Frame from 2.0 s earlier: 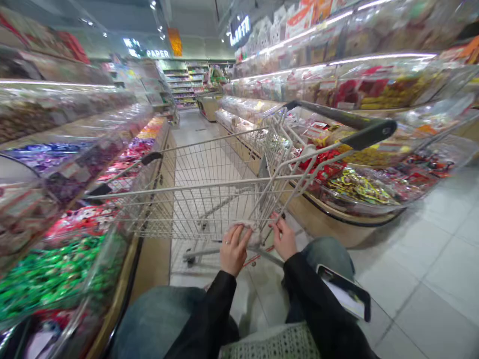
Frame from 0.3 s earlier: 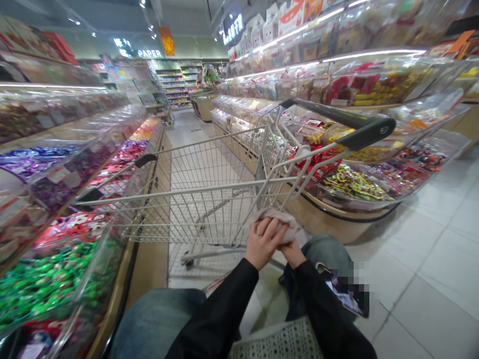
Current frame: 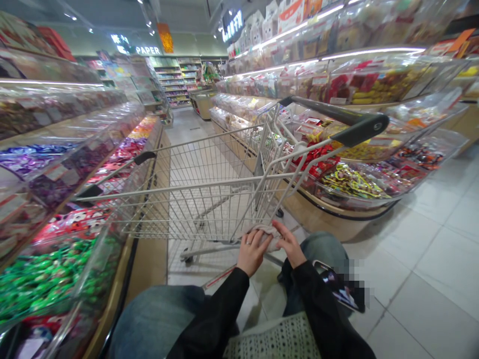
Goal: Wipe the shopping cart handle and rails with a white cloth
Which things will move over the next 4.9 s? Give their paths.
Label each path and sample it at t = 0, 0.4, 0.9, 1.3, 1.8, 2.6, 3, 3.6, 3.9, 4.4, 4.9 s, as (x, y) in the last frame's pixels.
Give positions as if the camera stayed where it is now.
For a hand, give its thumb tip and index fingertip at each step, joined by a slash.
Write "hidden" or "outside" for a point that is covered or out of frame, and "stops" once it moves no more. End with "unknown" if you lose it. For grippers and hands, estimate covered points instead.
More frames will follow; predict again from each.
white cloth: (263, 231) (267, 221) (248, 234) (251, 231) (254, 210) (186, 196) (178, 198) (276, 191) (267, 203) (123, 244) (214, 206)
metal wire shopping cart: (229, 183) (229, 183) (230, 184) (231, 184) (239, 185) (243, 185) (244, 186) (239, 196) (242, 195) (241, 192) (235, 187)
left hand: (259, 245)/(271, 236) (265, 235)/(278, 226) (239, 250)/(251, 233) (246, 242)/(259, 232) (243, 224)/(251, 205) (183, 203)/(185, 188) (171, 204)/(175, 197) (290, 207)/(287, 185) (273, 222)/(277, 200) (128, 252)/(117, 236) (220, 213)/(212, 196)
right hand: (276, 240)/(271, 220) (277, 208)/(274, 200) (281, 205)/(277, 197) (292, 199)/(291, 190) (309, 191)/(310, 184) (314, 191)/(315, 184) (319, 192)/(321, 184) (292, 192)/(285, 188) (296, 189)/(294, 188) (276, 188)/(274, 189) (264, 188)/(261, 190)

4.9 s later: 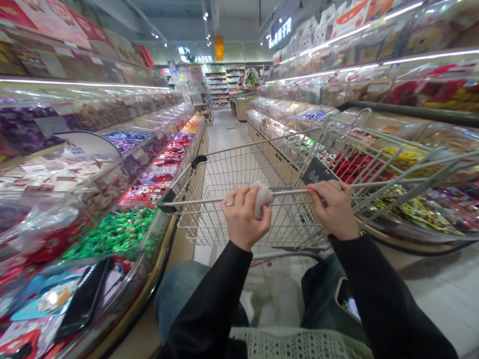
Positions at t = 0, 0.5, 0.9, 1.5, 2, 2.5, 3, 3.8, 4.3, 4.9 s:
white cloth: (260, 199) (217, 205) (218, 202) (345, 183) (310, 190) (189, 210) (243, 211) (278, 229) (334, 205) (288, 242)
left hand: (264, 207)/(259, 190) (218, 209)/(214, 197) (222, 203)/(218, 193) (352, 200)/(348, 184) (309, 207)/(317, 193) (192, 214)/(178, 205) (251, 217)/(244, 210) (279, 239)/(290, 235) (346, 222)/(357, 212) (293, 251)/(301, 246)
right hand: (310, 191)/(305, 193) (342, 192)/(342, 181) (361, 188)/(359, 182) (385, 193)/(365, 182) (378, 188)/(367, 183) (375, 190)/(367, 185) (371, 191)/(365, 185) (374, 193)/(364, 185) (386, 200)/(366, 186) (383, 201)/(364, 186)

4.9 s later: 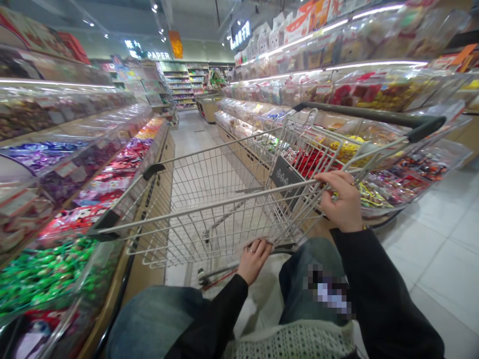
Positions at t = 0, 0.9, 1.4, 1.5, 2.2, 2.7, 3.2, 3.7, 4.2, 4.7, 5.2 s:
white cloth: (260, 243) (238, 247) (214, 231) (215, 244) (192, 238) (191, 258) (179, 258) (144, 242) (151, 263) (143, 272) (121, 244)
left hand: (265, 251)/(272, 245) (243, 255)/(252, 250) (214, 242)/(225, 236) (215, 253)/(226, 247) (191, 245)/(199, 239) (188, 264)/(195, 257) (179, 262)/(180, 257) (142, 249)/(125, 245) (145, 265)/(133, 265) (139, 261)/(130, 264) (112, 245)/(91, 250)

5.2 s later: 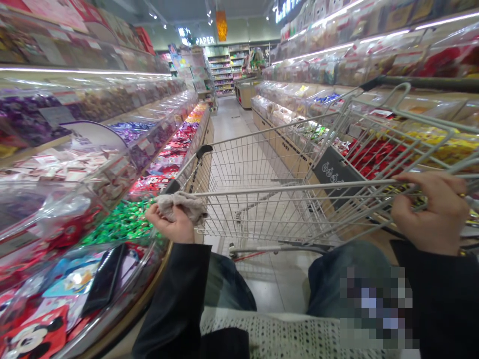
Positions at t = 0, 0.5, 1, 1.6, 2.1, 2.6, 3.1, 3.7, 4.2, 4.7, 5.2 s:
white cloth: (182, 207) (218, 237) (211, 216) (222, 211) (237, 233) (245, 217) (257, 221) (265, 233) (288, 198) (287, 233) (322, 211)
left hand: (176, 206)/(163, 207) (214, 234)/(207, 232) (213, 221)/(204, 217) (219, 210)/(210, 206) (233, 229)/(228, 227) (242, 217)/(238, 212) (256, 225)/(258, 219) (266, 236)/(272, 232) (289, 205)/(299, 202) (290, 236)/(300, 237) (327, 220)/(339, 216)

